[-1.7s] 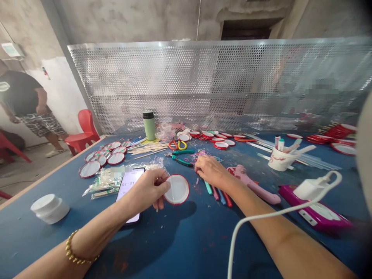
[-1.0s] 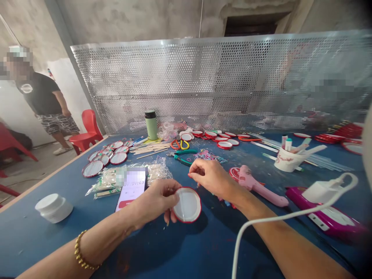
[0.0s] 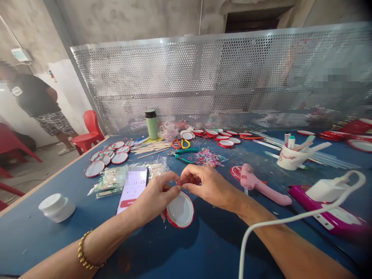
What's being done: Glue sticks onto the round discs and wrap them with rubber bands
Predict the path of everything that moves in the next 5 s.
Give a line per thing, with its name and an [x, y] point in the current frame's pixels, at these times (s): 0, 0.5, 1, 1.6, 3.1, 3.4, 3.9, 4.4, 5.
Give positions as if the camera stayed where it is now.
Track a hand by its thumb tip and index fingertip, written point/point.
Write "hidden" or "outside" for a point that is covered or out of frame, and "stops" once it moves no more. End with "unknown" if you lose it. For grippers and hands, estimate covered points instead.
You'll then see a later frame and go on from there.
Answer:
red-rimmed white disc: [180, 208] [183, 208] [182, 208] [184, 202] [167, 176] [163, 168] [168, 173] [166, 171] [174, 182]
red rubber band: [180, 185] [183, 185] [187, 181] [195, 166] [174, 172] [165, 168] [166, 173] [164, 172] [172, 182]
left hand: [185, 188]/[182, 190] [183, 185]/[182, 188] [185, 183]/[182, 187] [182, 181]/[184, 183] [159, 162]/[166, 159] [153, 157]/[160, 154] [159, 161]/[165, 159] [157, 159]/[164, 158] [166, 168]/[174, 165]
right hand: [184, 186]/[182, 186] [187, 180]/[183, 180] [197, 174]/[197, 182] [197, 163]/[186, 152] [178, 178]/[181, 190] [168, 189]/[170, 181] [163, 192]/[167, 184] [166, 197]/[163, 179] [183, 165]/[182, 181]

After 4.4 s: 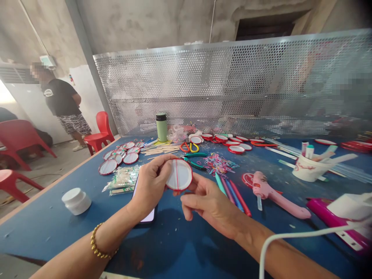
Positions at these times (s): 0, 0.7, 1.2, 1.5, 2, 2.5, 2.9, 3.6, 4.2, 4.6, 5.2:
red-rimmed white disc: [178, 174] [186, 185] [187, 193] [187, 193] [191, 191] [191, 192] [191, 191] [189, 185] [189, 193] [190, 196] [195, 194]
red rubber band: [177, 174] [184, 185] [188, 195] [187, 193] [191, 191] [191, 192] [190, 191] [186, 185] [193, 183] [192, 185] [192, 188]
left hand: [170, 162]/[176, 161] [178, 171]/[185, 168] [189, 181]/[185, 179] [185, 173]/[182, 178] [184, 170]/[187, 174] [185, 171]/[184, 174] [184, 170]/[183, 174] [182, 176]/[180, 183] [184, 175]/[192, 179] [184, 176]/[192, 179] [185, 184]/[189, 188]
right hand: [181, 199]/[176, 181] [196, 169]/[194, 185] [191, 179]/[188, 188] [190, 179]/[188, 188] [193, 176]/[191, 186] [193, 176]/[191, 186] [193, 175]/[192, 186] [199, 168]/[196, 169] [202, 180]/[199, 184] [201, 189]/[193, 196] [229, 154]/[224, 156]

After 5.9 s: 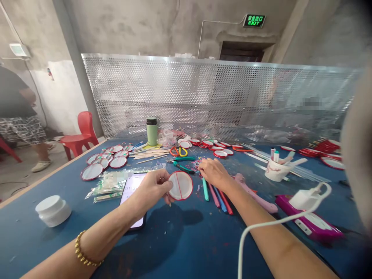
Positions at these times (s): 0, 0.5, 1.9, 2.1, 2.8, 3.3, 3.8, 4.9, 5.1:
red-rimmed white disc: [180, 185] [180, 191] [181, 217] [182, 216] [181, 214] [175, 193] [173, 192] [174, 197] [173, 197]
red rubber band: [179, 185] [180, 191] [179, 217] [180, 215] [180, 213] [173, 193] [171, 193] [171, 197] [171, 197]
light blue rubber band: hidden hidden [183, 189] [182, 190] [187, 186] [190, 184] [183, 195] [181, 199] [181, 200]
left hand: [176, 185]/[170, 188] [179, 188]/[180, 187] [182, 192]/[181, 196] [181, 192]/[180, 196] [182, 191]/[179, 196] [173, 171]/[175, 178] [171, 170]/[171, 173] [174, 174]/[177, 177] [176, 175]/[179, 179]
right hand: [202, 168]/[201, 174] [199, 168]/[200, 172] [183, 187]/[188, 195] [182, 193]/[189, 198] [191, 188]/[176, 184] [186, 190]/[175, 175] [180, 195]/[168, 180] [177, 200]/[172, 195] [177, 200]/[174, 197]

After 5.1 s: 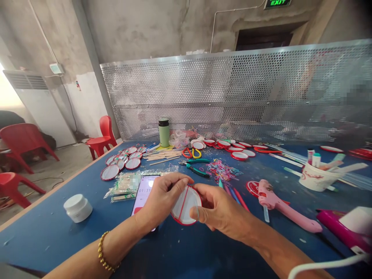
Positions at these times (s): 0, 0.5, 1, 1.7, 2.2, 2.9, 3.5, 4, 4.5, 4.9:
red-rimmed white disc: [186, 205] [184, 202] [175, 185] [177, 187] [183, 198] [178, 189] [176, 187] [176, 187] [176, 188] [180, 194]
red rubber band: [183, 204] [180, 202] [172, 185] [174, 188] [178, 198] [174, 190] [172, 189] [173, 189] [172, 189] [175, 196]
light blue rubber band: [195, 209] [191, 200] [179, 186] [179, 188] [183, 198] [179, 189] [176, 188] [176, 188] [177, 189] [181, 195]
left hand: [188, 180]/[192, 185] [187, 178]/[188, 186] [173, 167]/[175, 172] [173, 168]/[176, 172] [177, 176]/[181, 178] [169, 170]/[173, 171] [169, 167]/[173, 170] [170, 167]/[174, 171] [170, 168]/[174, 171] [173, 173]/[178, 176]
right hand: [190, 212]/[187, 206] [187, 204]/[186, 206] [180, 195]/[174, 207] [183, 203]/[177, 202] [180, 203]/[180, 212] [181, 199]/[171, 200] [182, 209]/[176, 206] [183, 212]/[176, 213] [183, 213]/[176, 215] [183, 206]/[174, 205]

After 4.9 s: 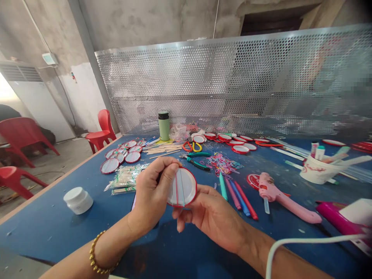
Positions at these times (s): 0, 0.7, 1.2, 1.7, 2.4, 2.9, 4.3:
red-rimmed white disc: [181, 187] [190, 201] [181, 187] [180, 185] [182, 187] [185, 197] [190, 206]
red rubber band: [177, 188] [185, 201] [177, 189] [176, 187] [178, 188] [180, 198] [186, 204]
light blue rubber band: [183, 188] [191, 202] [182, 188] [181, 186] [182, 187] [186, 198] [189, 207]
left hand: [174, 165]/[179, 169] [186, 175]/[190, 180] [176, 166]/[179, 169] [173, 165]/[178, 168] [175, 165]/[179, 168] [184, 170]/[186, 177] [188, 176]/[188, 184]
right hand: [185, 199]/[175, 197] [179, 195]/[187, 200] [174, 206]/[180, 219] [173, 199]/[179, 218] [175, 197]/[177, 211] [193, 176]/[195, 197] [198, 186]/[197, 190]

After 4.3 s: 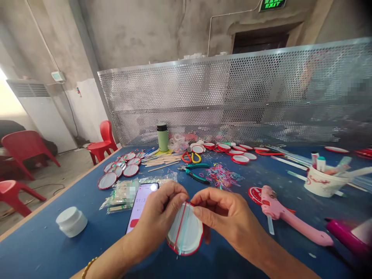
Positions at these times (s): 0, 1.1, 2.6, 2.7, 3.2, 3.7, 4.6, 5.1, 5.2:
red-rimmed white disc: [185, 229] [183, 230] [183, 230] [183, 229] [187, 219] [192, 207] [189, 215] [189, 225] [189, 228]
red rubber band: [180, 227] [179, 226] [178, 225] [177, 225] [183, 219] [188, 206] hidden hidden hidden
light blue rubber band: [184, 230] [183, 231] [182, 231] [182, 230] [187, 220] [192, 207] [191, 210] [191, 225] [192, 231]
left hand: [184, 195]/[183, 202] [183, 194]/[184, 201] [183, 195]/[183, 201] [183, 194]/[184, 200] [179, 194]/[184, 196] [182, 199]/[188, 198] [182, 197]/[194, 206] [182, 202]/[195, 215] [184, 204]/[195, 217]
right hand: [191, 208]/[192, 210] [192, 210]/[192, 212] [191, 208]/[196, 215] [190, 209]/[195, 214] [190, 205]/[191, 215] [199, 198]/[199, 209] [212, 226]/[191, 228] [204, 230]/[202, 246] [205, 228]/[200, 244]

